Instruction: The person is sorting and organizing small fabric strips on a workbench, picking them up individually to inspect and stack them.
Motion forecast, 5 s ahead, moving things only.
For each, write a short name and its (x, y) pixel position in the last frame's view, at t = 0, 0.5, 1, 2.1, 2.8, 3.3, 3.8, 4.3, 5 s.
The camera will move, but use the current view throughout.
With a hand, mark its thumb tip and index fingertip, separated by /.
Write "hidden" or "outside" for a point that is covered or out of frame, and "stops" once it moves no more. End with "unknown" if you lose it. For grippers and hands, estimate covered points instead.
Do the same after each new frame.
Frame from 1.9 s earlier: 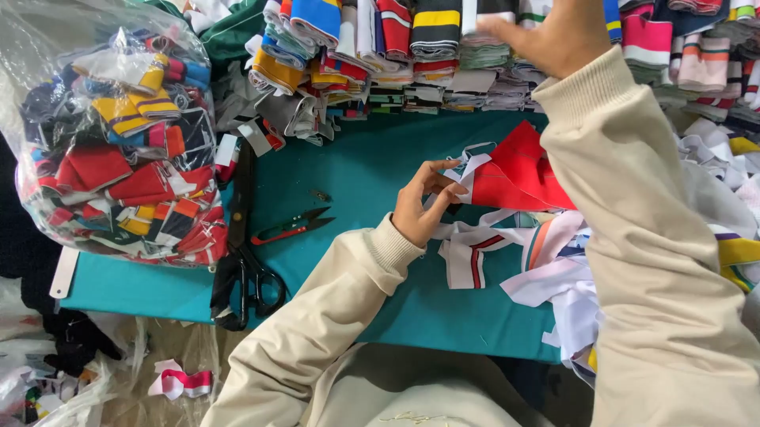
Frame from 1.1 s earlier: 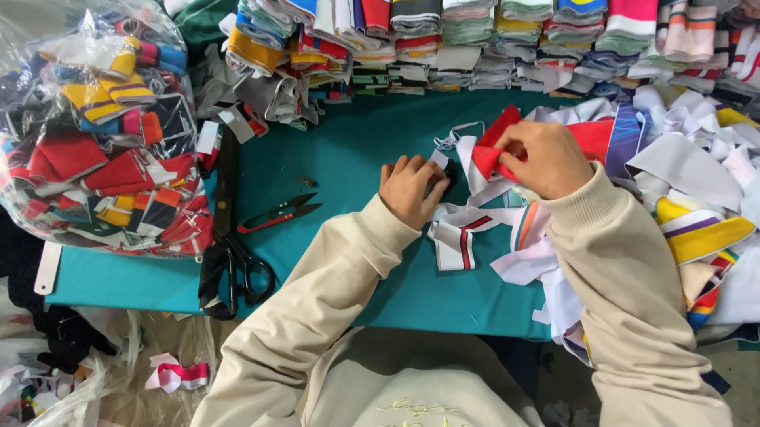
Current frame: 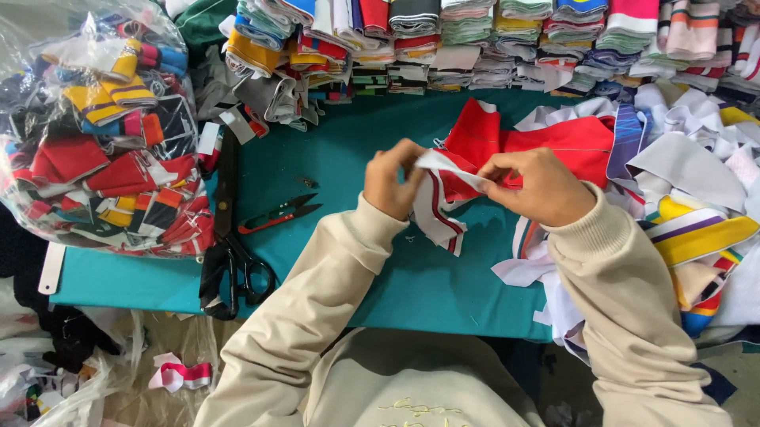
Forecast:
white fabric strip with red and black stripe: (437, 199) (451, 207) (425, 189) (437, 198) (447, 186) (443, 190) (439, 187) (445, 187) (435, 182)
left hand: (425, 162)/(431, 159) (456, 187)/(461, 169) (401, 143)/(411, 136) (425, 158)/(442, 146) (448, 175)/(452, 196) (435, 158)/(450, 162) (434, 155)/(444, 162) (432, 152)/(448, 157) (430, 152)/(439, 155)
right hand: (482, 190)/(482, 184) (475, 187)/(474, 196) (472, 181)/(470, 167) (437, 210)/(429, 197) (469, 162)/(459, 142) (471, 169)/(451, 161) (468, 173)/(450, 174) (459, 180)/(449, 181) (448, 177)/(447, 185)

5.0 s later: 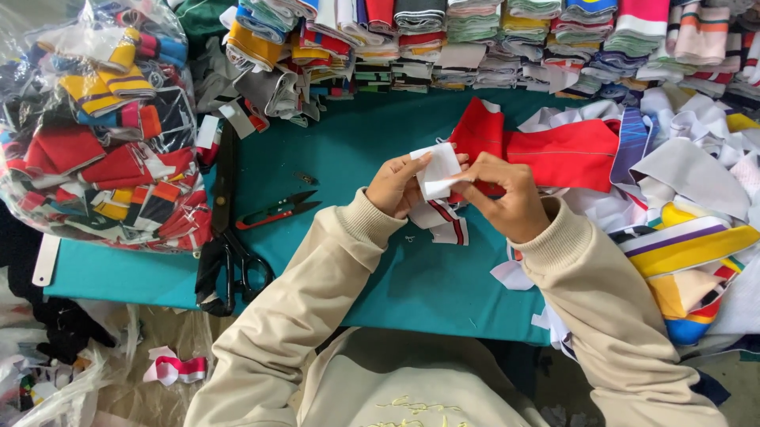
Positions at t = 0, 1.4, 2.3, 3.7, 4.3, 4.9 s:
left hand: (434, 153)/(442, 156) (435, 164)/(440, 146) (444, 173)/(454, 161) (433, 156)/(445, 154) (433, 157)/(439, 145) (432, 151)/(439, 140)
right hand: (452, 179)/(451, 188) (453, 180)/(450, 170) (457, 171)/(453, 161) (463, 176)/(460, 173) (457, 171)/(464, 149) (466, 164)/(466, 154)

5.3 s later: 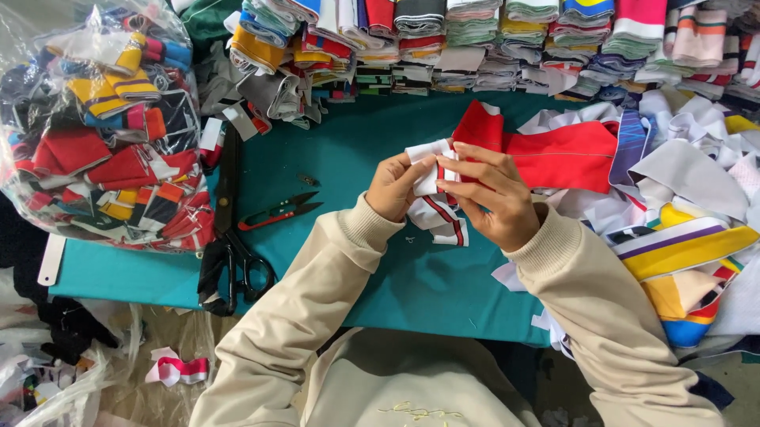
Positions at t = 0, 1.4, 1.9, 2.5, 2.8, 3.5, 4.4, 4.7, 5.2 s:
white fabric strip with red and black stripe: (430, 176) (443, 175) (436, 177) (441, 183) (444, 182) (441, 179) (434, 175) (438, 182) (445, 171)
left hand: (433, 159)/(440, 152) (437, 159)/(439, 141) (438, 163)/(443, 149) (437, 159)/(449, 151) (447, 169)/(455, 154) (434, 161)/(442, 149) (435, 163)/(442, 150) (441, 154)/(450, 148) (446, 170)/(450, 149)
right hand: (449, 184)/(441, 187) (477, 159)/(472, 149) (458, 181)/(440, 182) (457, 178)/(444, 174) (459, 172)/(451, 163) (470, 161)/(465, 153) (452, 184)/(440, 184) (453, 184)/(447, 180) (462, 165)/(464, 154)

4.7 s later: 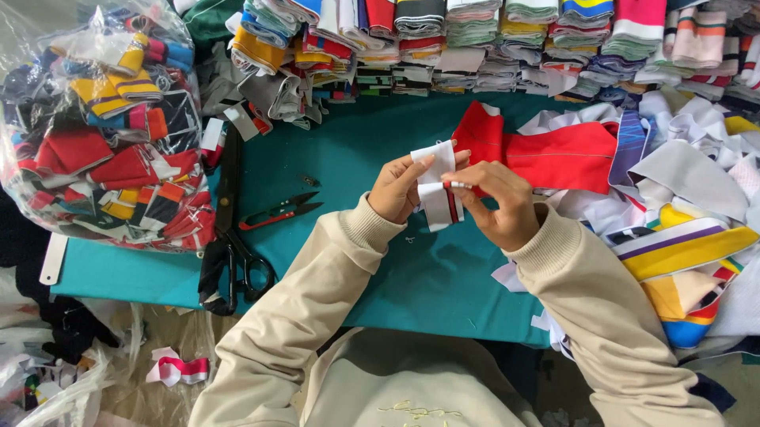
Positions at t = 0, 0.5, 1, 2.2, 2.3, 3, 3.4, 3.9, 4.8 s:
white fabric strip with red and black stripe: (437, 183) (444, 171) (420, 152) (429, 168) (432, 168) (428, 156) (429, 165) (435, 169) (442, 171)
left hand: (440, 154)/(450, 148) (446, 171)/(450, 150) (416, 153)/(414, 133) (436, 156)/(448, 152) (437, 153)/(451, 151) (423, 150)/(430, 139) (426, 155)/(436, 145) (433, 157)/(445, 152) (442, 172)/(450, 154)
right hand: (452, 184)/(447, 181) (461, 166)/(463, 155) (428, 195)/(440, 136) (441, 188)/(436, 190) (445, 186)/(438, 184) (440, 183)/(449, 136) (446, 178)/(434, 157) (449, 183)/(441, 175) (461, 168)/(460, 149)

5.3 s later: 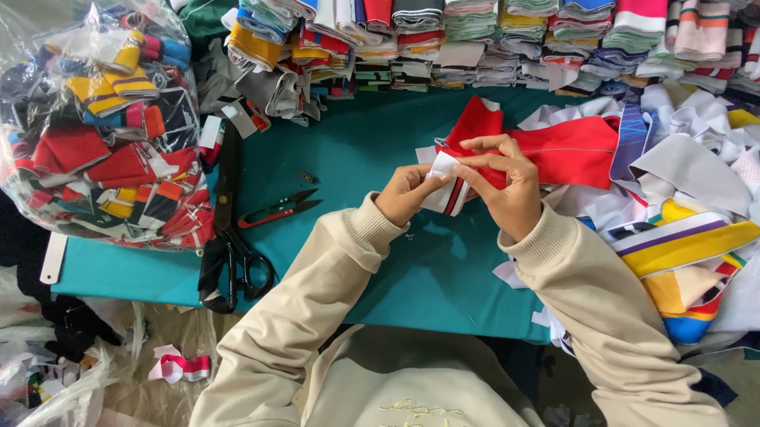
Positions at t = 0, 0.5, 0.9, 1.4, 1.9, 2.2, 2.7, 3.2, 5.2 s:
white fabric strip with red and black stripe: (445, 181) (437, 176) (446, 175) (441, 179) (444, 176) (447, 170) (456, 153) (458, 158) outside
left hand: (452, 177)/(461, 173) (434, 158)/(446, 166) (450, 176)/(454, 159) (439, 189)/(448, 158) (439, 187)/(442, 167) (439, 176)/(443, 166) (440, 159)/(445, 146) (455, 164)/(452, 150) (419, 150)/(424, 136)
right hand: (456, 168)/(458, 164) (449, 173)/(449, 171) (460, 167)/(461, 153) (457, 179)/(457, 169) (457, 174)/(457, 166) (467, 171)/(454, 160) (466, 161)/(476, 137) (458, 166)/(461, 157) (413, 36)/outside

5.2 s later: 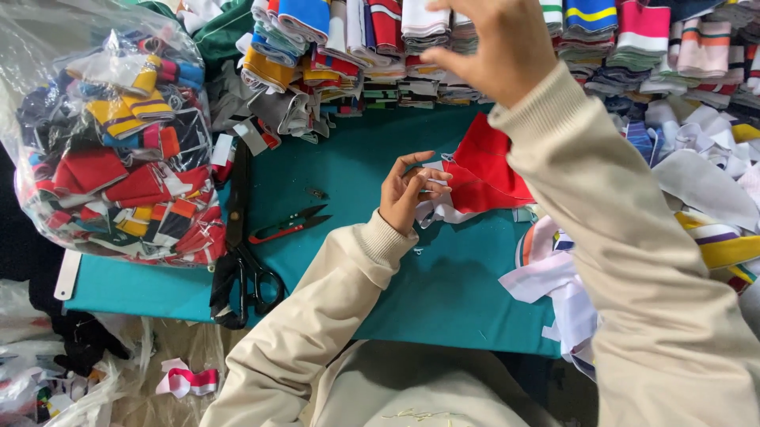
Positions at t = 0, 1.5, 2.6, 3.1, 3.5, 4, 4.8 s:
white fabric strip with pale pink edge: (541, 280) (440, 176) (442, 180) (468, 187) (448, 189) (429, 174) (430, 179)
left hand: (427, 169)/(431, 154) (439, 175)/(404, 134) (416, 159)/(426, 141) (431, 162)/(470, 184) (424, 163)/(437, 166) (436, 171)/(413, 144) (441, 178)/(425, 152)
right hand: (421, 62)/(437, 23) (480, 171)/(481, 190) (447, 210)/(452, 185) (458, 186)/(457, 184) (453, 191)/(452, 174) (472, 171)/(464, 166) (458, 188)/(444, 191)

